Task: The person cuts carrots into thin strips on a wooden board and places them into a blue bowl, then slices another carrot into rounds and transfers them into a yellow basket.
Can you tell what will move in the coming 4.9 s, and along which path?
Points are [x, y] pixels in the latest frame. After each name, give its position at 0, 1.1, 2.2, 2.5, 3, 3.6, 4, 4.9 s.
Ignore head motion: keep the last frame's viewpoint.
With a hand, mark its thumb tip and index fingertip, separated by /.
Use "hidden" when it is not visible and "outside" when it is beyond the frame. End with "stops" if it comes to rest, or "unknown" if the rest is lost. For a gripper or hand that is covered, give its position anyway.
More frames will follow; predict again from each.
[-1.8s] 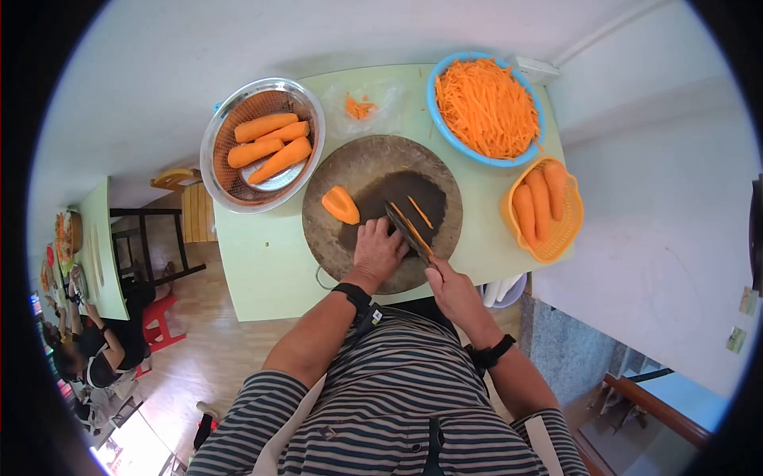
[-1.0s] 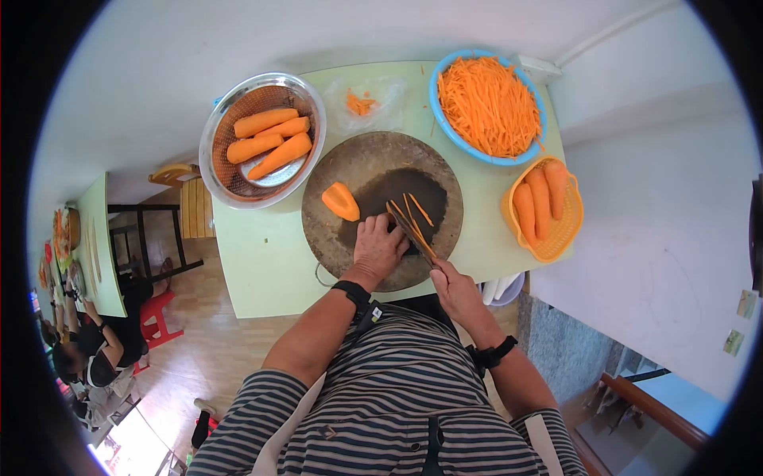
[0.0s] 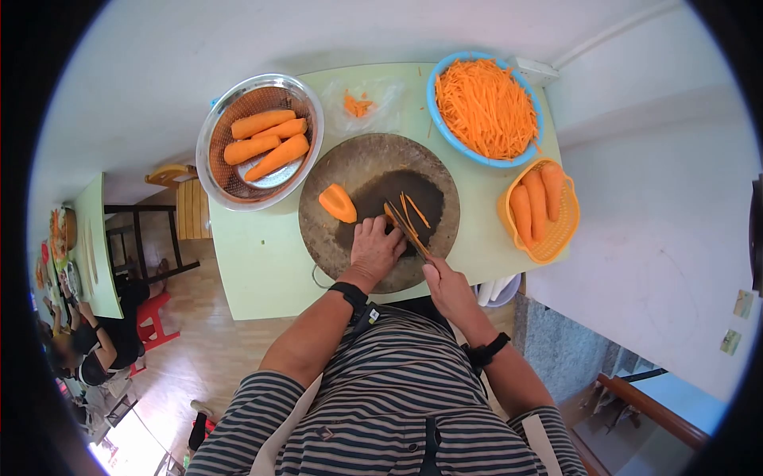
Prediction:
cleaver with wooden handle: [410, 232] [408, 234] [407, 235] [399, 209] [408, 239] [396, 219] [413, 233] [407, 206]
right hand: [426, 267]/[428, 257] [426, 268]/[428, 258] [426, 270]/[427, 261] [413, 231]/[412, 224] [429, 278]/[430, 267] [414, 249]/[416, 240] [430, 266]/[431, 257] [422, 236]/[420, 230]

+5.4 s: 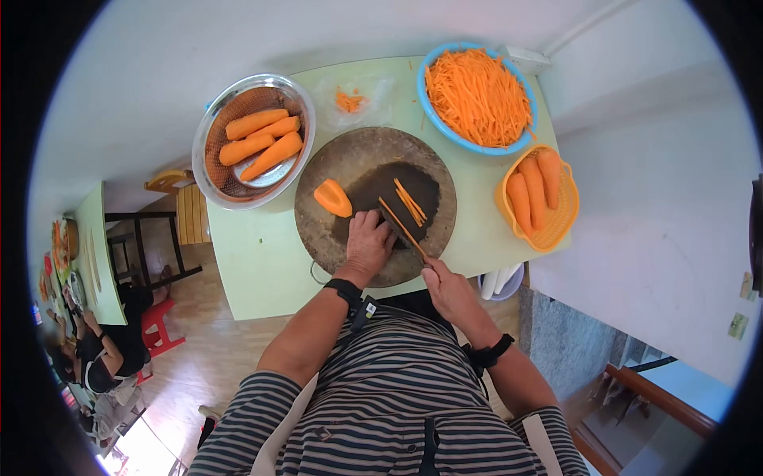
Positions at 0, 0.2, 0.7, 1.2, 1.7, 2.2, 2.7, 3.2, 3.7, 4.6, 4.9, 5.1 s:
cleaver with wooden handle: [403, 231] [403, 230] [398, 188] [403, 231] [390, 201] [403, 231] [387, 200] [400, 230] [410, 220] [386, 200] [399, 219] [402, 231]
right hand: [426, 271]/[428, 261] [424, 270]/[427, 260] [416, 222]/[413, 218] [426, 271]/[428, 262] [409, 230]/[408, 223] [424, 269]/[426, 259] [404, 228]/[404, 219] [421, 265]/[422, 257] [429, 248]/[429, 241] [408, 231]/[409, 223] [423, 252]/[422, 244] [425, 265]/[425, 257]

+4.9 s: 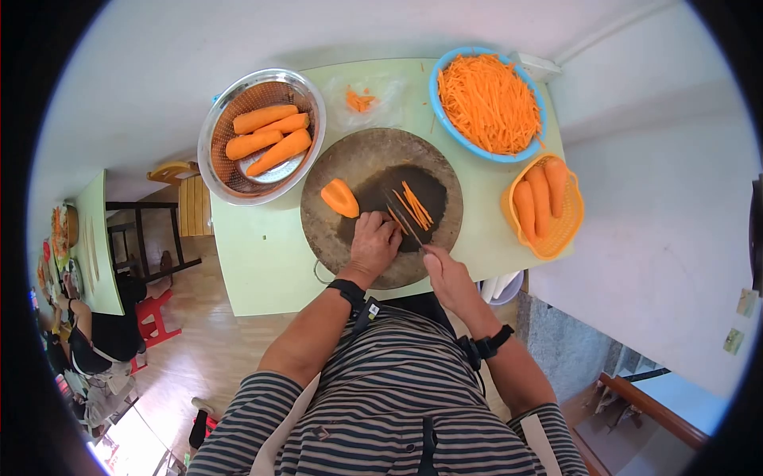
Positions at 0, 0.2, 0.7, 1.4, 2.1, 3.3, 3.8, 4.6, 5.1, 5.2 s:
cleaver with wooden handle: [407, 223] [408, 235] [397, 206] [410, 231] [417, 220] [409, 230] [410, 238] [422, 228] [422, 212] [421, 211]
tapered carrot chunk: [340, 198] [340, 198] [340, 198] [340, 198] [340, 198] [345, 203] [367, 238] [383, 237] stops
left hand: [396, 232]/[396, 225] [395, 233]/[394, 227] [396, 232]/[395, 226] [396, 232]/[395, 226] [394, 228]/[394, 221] [344, 203]/[326, 189] [359, 231]/[354, 220] [382, 252]/[374, 232] [385, 250]/[381, 231] [386, 249]/[383, 230]
right hand: [429, 256]/[428, 248] [430, 270]/[430, 261] [417, 236]/[417, 229] [432, 264]/[429, 259] [438, 252]/[434, 247] [436, 264]/[429, 262] [439, 266]/[431, 269] [447, 259]/[439, 260] [449, 249]/[436, 251] [451, 248]/[436, 251]

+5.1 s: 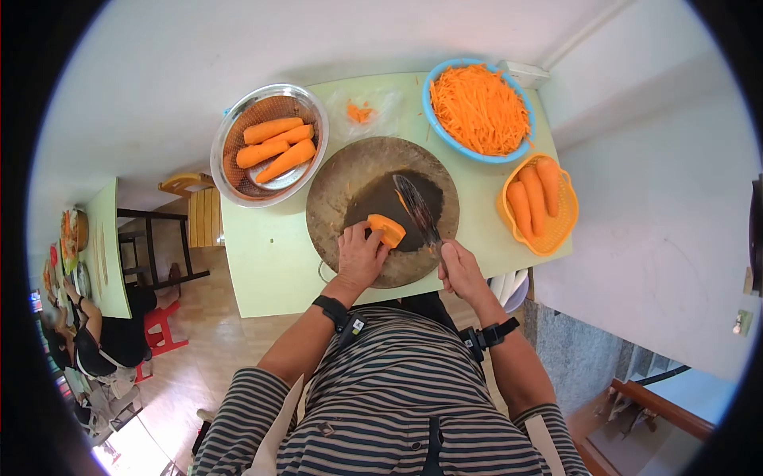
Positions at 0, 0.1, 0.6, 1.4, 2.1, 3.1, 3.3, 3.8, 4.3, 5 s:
cleaver with wooden handle: [418, 211] [417, 210] [441, 203] [458, 212] [458, 214] [404, 243] [404, 243] [400, 241] [401, 243] [401, 226]
tapered carrot chunk: [385, 231] [385, 231] [396, 233] [396, 233] [396, 233] [378, 223] [377, 222] [373, 220] [374, 221] [379, 223]
thin carrot strip: hidden hidden [420, 225] [422, 211] [439, 211] stops
left hand: [385, 249]/[381, 231] [387, 248]/[382, 230] [410, 220]/[428, 222] [402, 210]/[403, 206] [394, 203]/[390, 191] [390, 251]/[386, 238] [390, 250]/[385, 238] [390, 249]/[385, 237] [391, 248]/[386, 237] [395, 244]/[390, 233]
right hand: [444, 243]/[434, 248] [446, 242]/[434, 248] [473, 233]/[442, 240] [487, 243]/[457, 249] [483, 249]/[460, 256] [431, 277]/[432, 265] [430, 279]/[431, 266] [425, 274]/[429, 261] [429, 275]/[430, 264] [428, 258]/[428, 248]

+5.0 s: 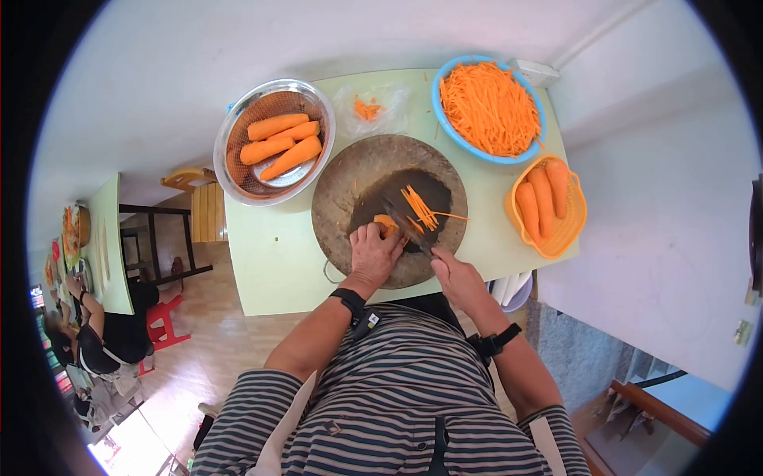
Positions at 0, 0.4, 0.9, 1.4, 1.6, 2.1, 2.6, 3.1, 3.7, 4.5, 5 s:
cleaver with wooden handle: [409, 227] [408, 244] [404, 236] [404, 220] [401, 235] [401, 218] [403, 240] [401, 234] [396, 216] [399, 232] [388, 217]
right hand: [435, 260]/[435, 249] [434, 276]/[436, 265] [433, 270]/[433, 259] [428, 250]/[427, 243] [431, 267]/[430, 257] [426, 251]/[425, 243] [430, 271]/[431, 260] [431, 266]/[432, 257] [424, 251]/[423, 242] [431, 264]/[429, 253] [417, 250]/[418, 243]

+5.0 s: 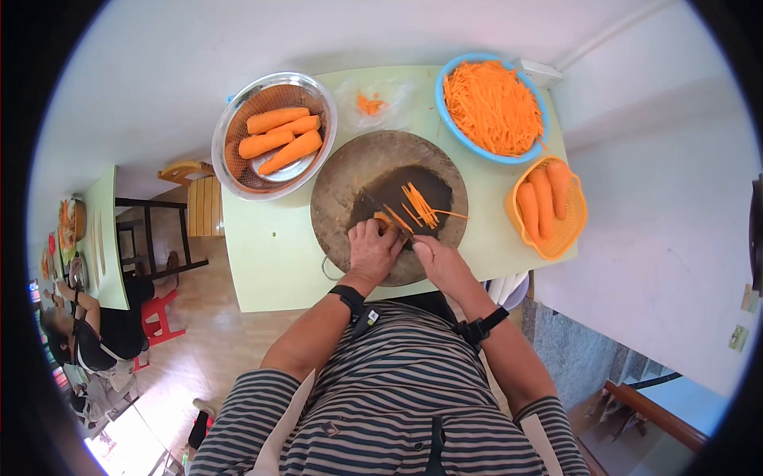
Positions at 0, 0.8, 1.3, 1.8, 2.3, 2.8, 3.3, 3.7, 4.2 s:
cleaver with wooden handle: [389, 214] [398, 236] [399, 232] [383, 218] [400, 237] [404, 227] [385, 224] [420, 203] [413, 212]
right hand: [418, 248]/[418, 241] [426, 268]/[426, 257] [430, 266]/[429, 255] [413, 250]/[415, 241] [427, 268]/[427, 258] [432, 256]/[431, 248] [414, 256]/[415, 247] [453, 221]/[434, 233] [444, 247]/[434, 251]

